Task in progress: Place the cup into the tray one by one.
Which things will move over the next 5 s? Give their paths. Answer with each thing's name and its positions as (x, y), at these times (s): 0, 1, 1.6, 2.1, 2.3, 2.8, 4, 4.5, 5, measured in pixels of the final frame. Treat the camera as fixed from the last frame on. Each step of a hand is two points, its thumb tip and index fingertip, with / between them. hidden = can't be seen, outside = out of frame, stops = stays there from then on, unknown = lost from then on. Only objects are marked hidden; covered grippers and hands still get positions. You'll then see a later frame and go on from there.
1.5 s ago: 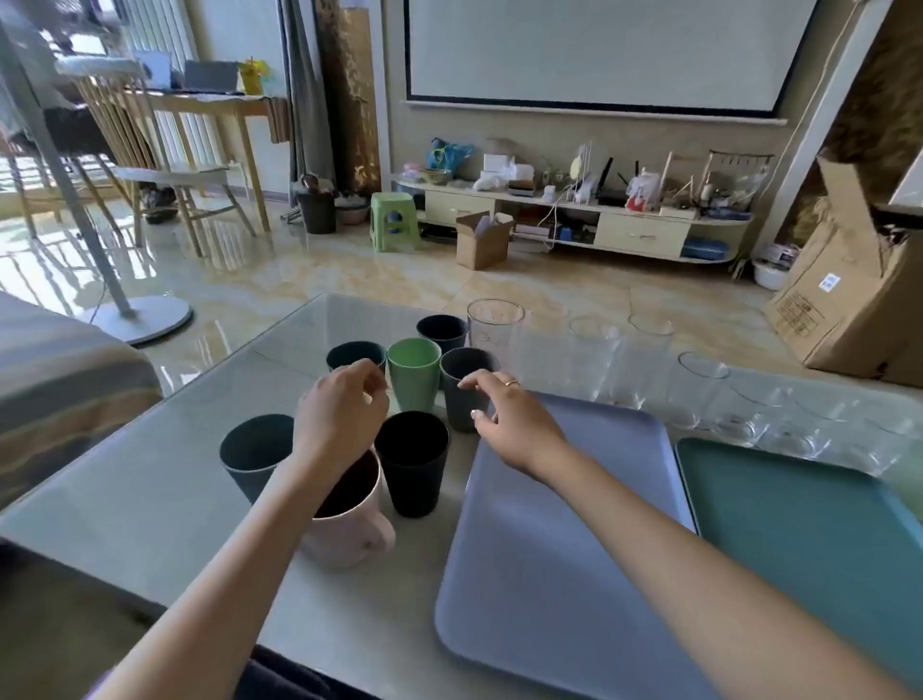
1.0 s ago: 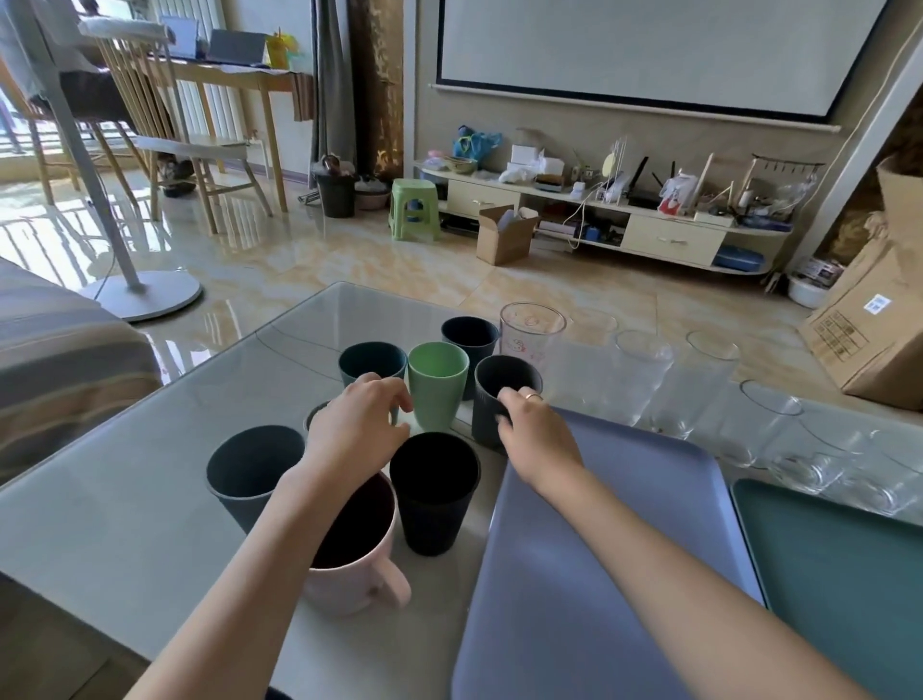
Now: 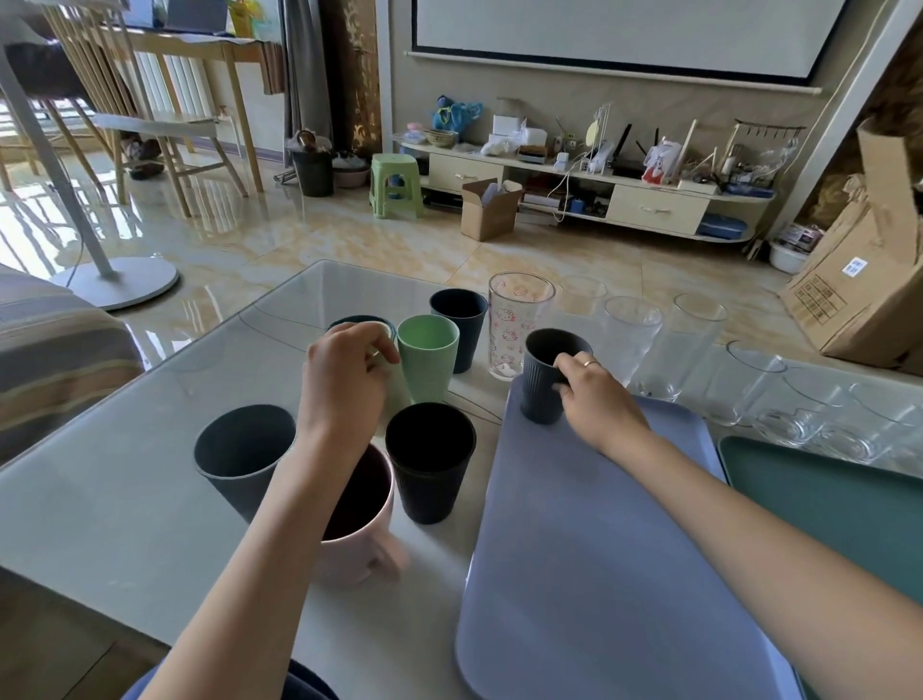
dark gray ribbed cup: (549, 375) (561, 352) stops
olive green ribbed cup: (387, 390) (543, 404) (539, 413) (538, 418) (538, 418) (540, 417) (561, 417) stops
left hand: (368, 368)/(394, 361) (441, 417)/(481, 354) (408, 397)/(445, 393) (399, 400)/(441, 391) (399, 399)/(442, 389) (400, 400)/(444, 391) (515, 525)/(530, 508) (495, 501)/(509, 468) (485, 501)/(503, 465)
right hand: (564, 382)/(564, 382) (518, 435)/(560, 379) (515, 458)/(559, 398) (540, 498)/(565, 447) (538, 497)/(566, 448) (520, 443)/(571, 401) (701, 538)/(725, 494) (706, 543)/(716, 503) (701, 545)/(713, 506)

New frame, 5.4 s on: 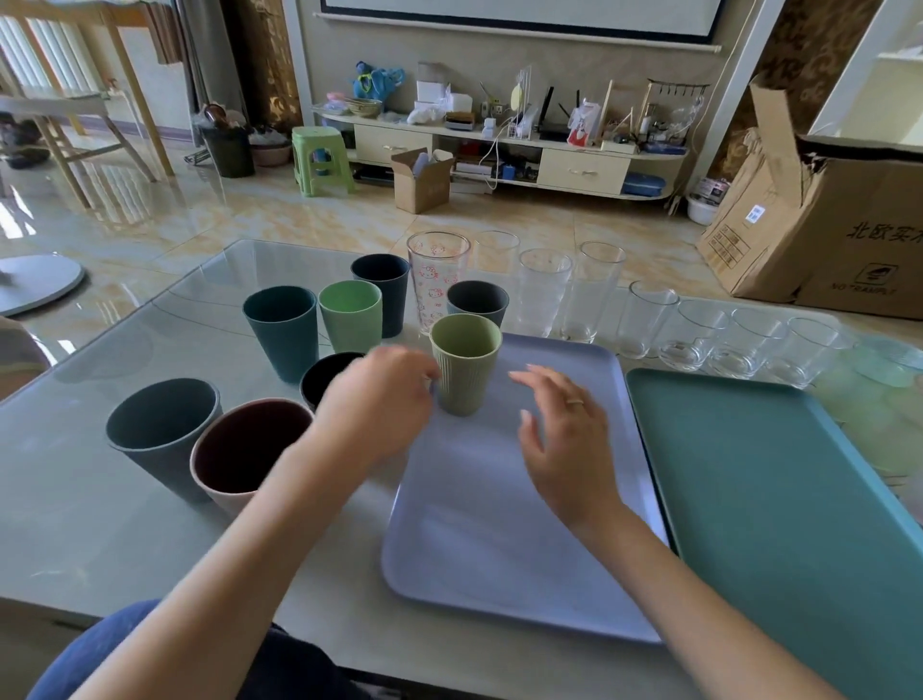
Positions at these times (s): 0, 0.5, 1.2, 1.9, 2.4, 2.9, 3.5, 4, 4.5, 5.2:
black ribbed cup: (329, 378) (355, 377) (448, 415) (452, 410) (452, 397) stops
teal ribbed cup: (283, 331) (283, 331) (283, 331) (283, 331) (273, 312) (286, 281) (450, 484) (436, 494) (434, 494) (439, 485)
gray-blue ribbed cup: (164, 432) (164, 432) (164, 432) (164, 432) (164, 432) (164, 432) (164, 432) (164, 432) (164, 432) (183, 445)
left hand: (414, 375)/(440, 368) (311, 350)/(367, 330) (425, 422)/(446, 413) (395, 400)/(445, 399) (280, 358)/(311, 344) (307, 327)/(249, 242) (422, 467)/(439, 438) (413, 463)/(424, 462) (404, 463)/(422, 453) (214, 364)/(190, 364)
right hand: (529, 417)/(512, 374) (389, 394)/(383, 383) (484, 403)/(470, 381) (517, 350)/(466, 307) (313, 321)/(280, 298) (326, 277)/(313, 273) (496, 479)/(477, 480) (472, 511)/(454, 507) (460, 533)/(437, 502) (360, 282)/(363, 258)

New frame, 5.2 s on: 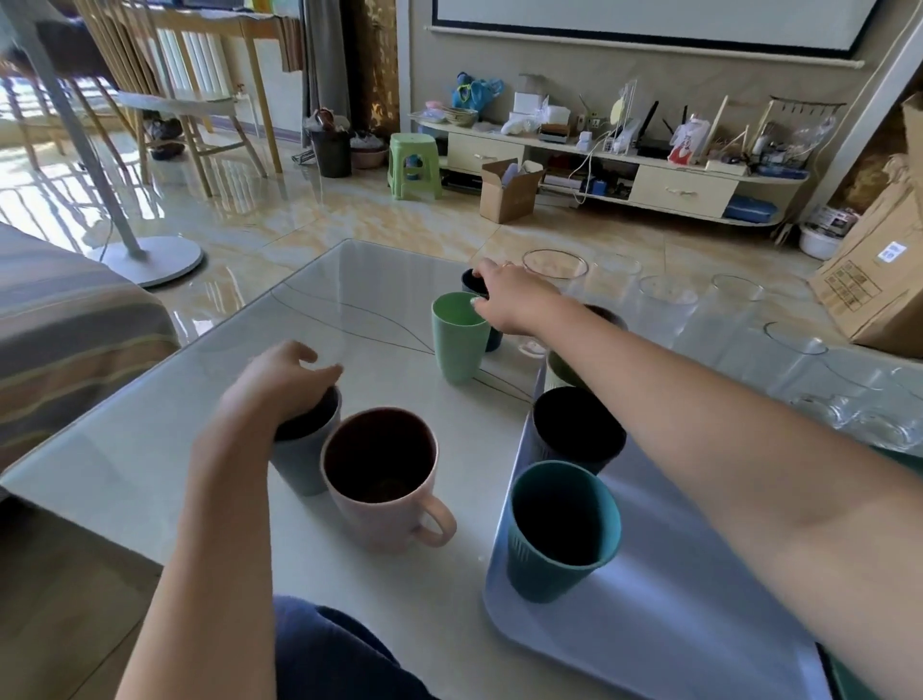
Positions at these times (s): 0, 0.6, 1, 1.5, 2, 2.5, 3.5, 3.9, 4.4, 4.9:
navy ribbed cup: (482, 303) (482, 303) (482, 303) (443, 322) (613, 235) (683, 357) (664, 373) (742, 371) stops
gray-blue ribbed cup: (306, 440) (376, 378) (385, 383) (320, 350) (391, 265) (465, 244) (509, 239) (559, 246) (653, 282) (745, 374)
mint green cup: (460, 336) (439, 365) (444, 370) (417, 378) (451, 335) (531, 329) (572, 332) (604, 356) (701, 392) (607, 314)
left hand: (337, 364)/(313, 360) (330, 365)/(368, 334) (425, 323)/(382, 361) (378, 364)/(373, 366) (405, 295)/(411, 288) (470, 279)/(474, 282) (511, 281)/(515, 283) (560, 298)/(560, 291) (611, 332)/(633, 290) (530, 265)/(546, 249)
right hand: (477, 296)/(479, 272) (469, 336)/(463, 345) (447, 348)/(456, 353) (415, 334)/(436, 341) (634, 229)/(627, 235) (682, 354)/(677, 353) (663, 332)/(669, 318) (602, 328)/(585, 238) (628, 315)/(627, 228) (741, 374)/(759, 333)

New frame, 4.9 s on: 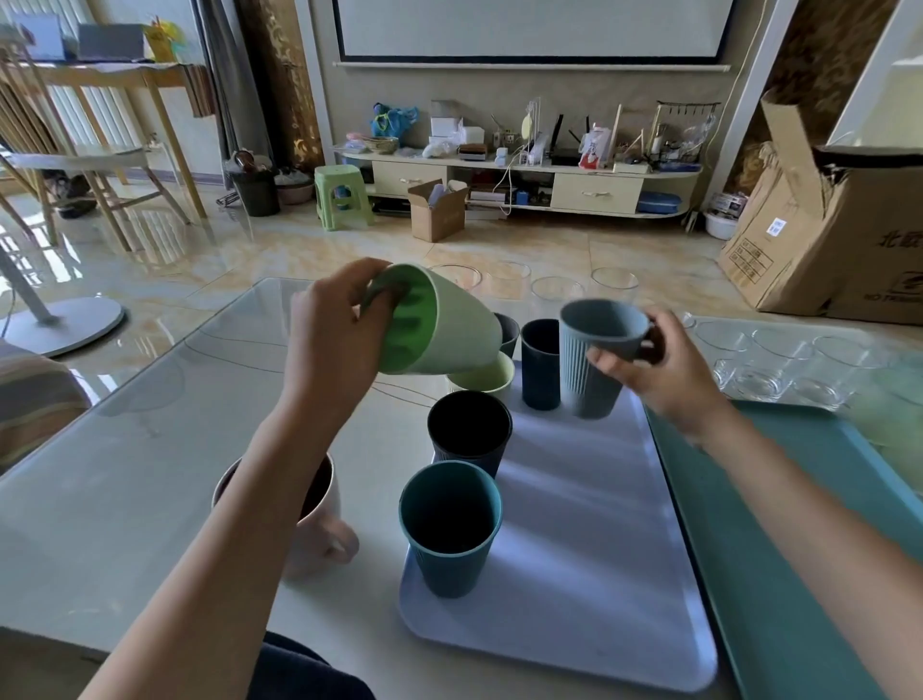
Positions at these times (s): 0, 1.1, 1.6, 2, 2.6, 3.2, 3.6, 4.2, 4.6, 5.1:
gray-blue ribbed cup: (598, 355) (550, 385) stops
mint green cup: (436, 322) (508, 358) (590, 455) (553, 465) (552, 449) stops
pink mug: (291, 512) (291, 512) (291, 512) (291, 512) (291, 512) (274, 510) (373, 372) (595, 555) (571, 562) (566, 555)
left hand: (387, 286)/(402, 269) (460, 309)/(469, 312) (438, 397)/(413, 408) (447, 427)/(432, 444) (380, 406)/(381, 409) (224, 442)/(250, 437) (298, 269)/(321, 245) (448, 445)/(427, 425) (439, 479)/(431, 452) (424, 477)/(436, 466)
right hand: (590, 356)/(611, 318) (490, 420)/(528, 317) (553, 504)/(594, 441) (525, 513)/(559, 450) (548, 541)/(606, 434) (502, 529)/(542, 397) (477, 395)/(483, 380) (696, 593)/(640, 566) (629, 601)/(604, 622) (619, 617)/(595, 618)

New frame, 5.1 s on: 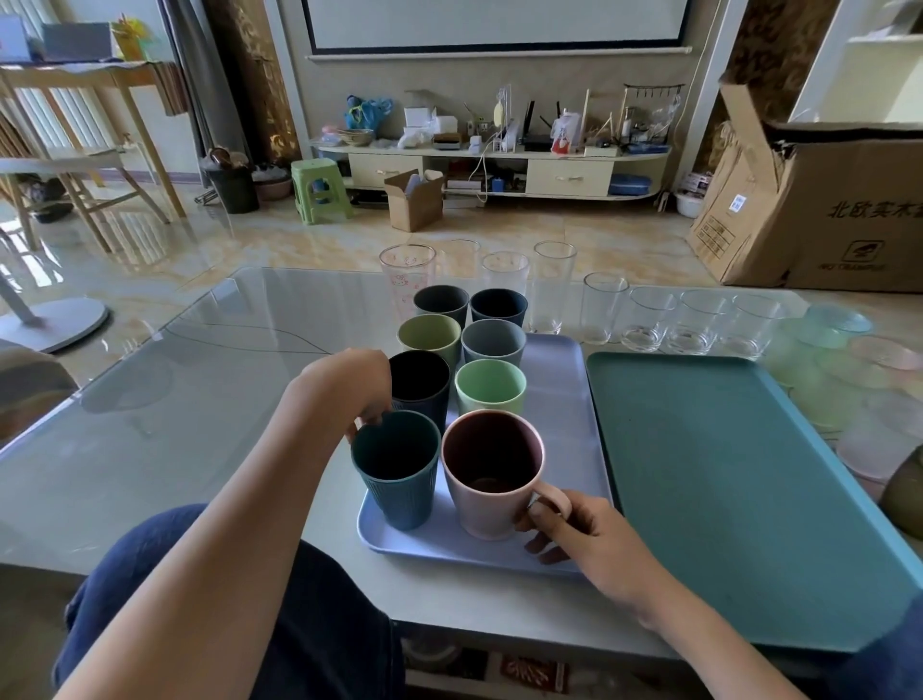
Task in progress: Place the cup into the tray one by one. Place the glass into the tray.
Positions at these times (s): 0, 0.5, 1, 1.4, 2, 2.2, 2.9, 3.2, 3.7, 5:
glass with pink pattern: (408, 277) (408, 277) (408, 277) (408, 277) (408, 277) (394, 276) (538, 258) (557, 310) (549, 316) (565, 308)
tall clear glass: (457, 263) (457, 263) (457, 263) (457, 263) (457, 263) (457, 263) (457, 263) (457, 263) (457, 263) (462, 224)
tall clear glass: (551, 287) (551, 287) (551, 287) (551, 287) (551, 287) (551, 287) (551, 287) (551, 287) (551, 287) (559, 248)
left hand: (374, 418)/(387, 411) (382, 412)/(388, 408) (385, 415)/(389, 413) (325, 363)/(319, 360) (373, 389)/(349, 364) (372, 387)/(349, 365) (372, 389)/(349, 365) (370, 389)/(350, 365) (371, 389)/(351, 364) (483, 222)/(463, 181)
right hand: (528, 512)/(517, 522) (543, 487)/(532, 524) (536, 481)/(533, 523) (539, 338)/(539, 344) (374, 283)/(396, 235) (371, 278)/(387, 234) (521, 255)/(534, 191) (538, 312)/(550, 253) (524, 310)/(543, 260) (541, 253)/(543, 226)

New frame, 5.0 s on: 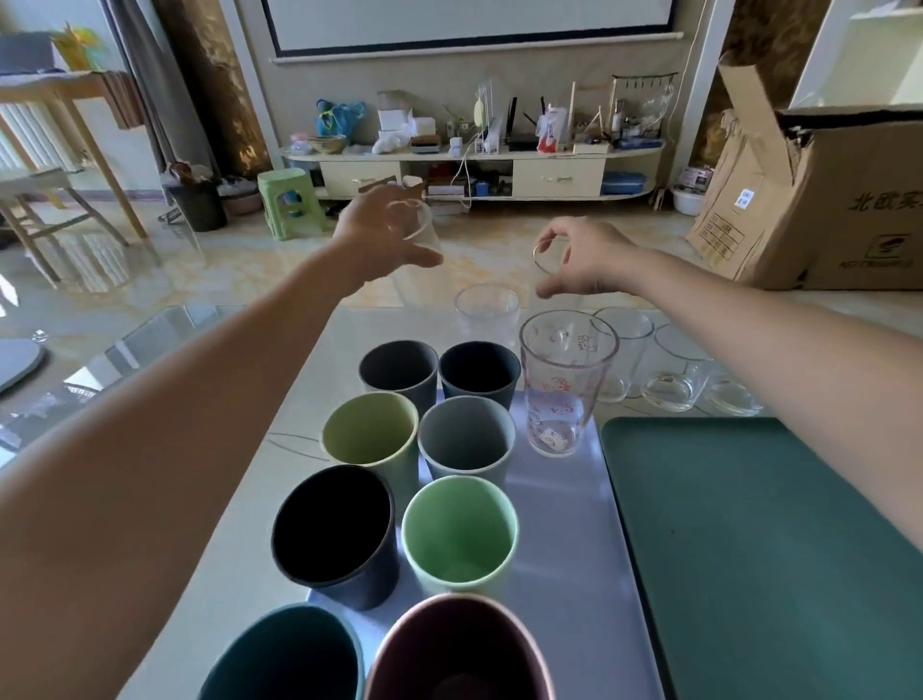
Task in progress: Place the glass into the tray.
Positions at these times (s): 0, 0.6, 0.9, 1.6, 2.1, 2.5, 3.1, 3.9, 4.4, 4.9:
tall clear glass: (417, 257) hidden hidden (722, 553) (675, 513) (670, 522) (667, 512) (651, 502) (634, 484) (623, 467)
tall clear glass: (557, 281) (719, 167) (893, 436) outside outside outside (692, 698) outside outside (648, 640)
left hand: (447, 253)/(417, 195) (526, 146)/outside (711, 379)/(684, 194) (610, 451)/(585, 354) (602, 466)/(540, 354) (564, 469)/(550, 380) (580, 458)/(547, 431) (582, 460)/(548, 438) (584, 463)/(556, 398) (493, 460)/(505, 449)
right hand: (532, 291)/(534, 251) (655, 115)/outside (784, 382)/(797, 208) outside/(713, 532) (656, 692)/(701, 531) (624, 698)/(652, 528) (617, 678)/(644, 519) (616, 679)/(644, 517) (614, 685)/(642, 514) (594, 642)/(633, 490)

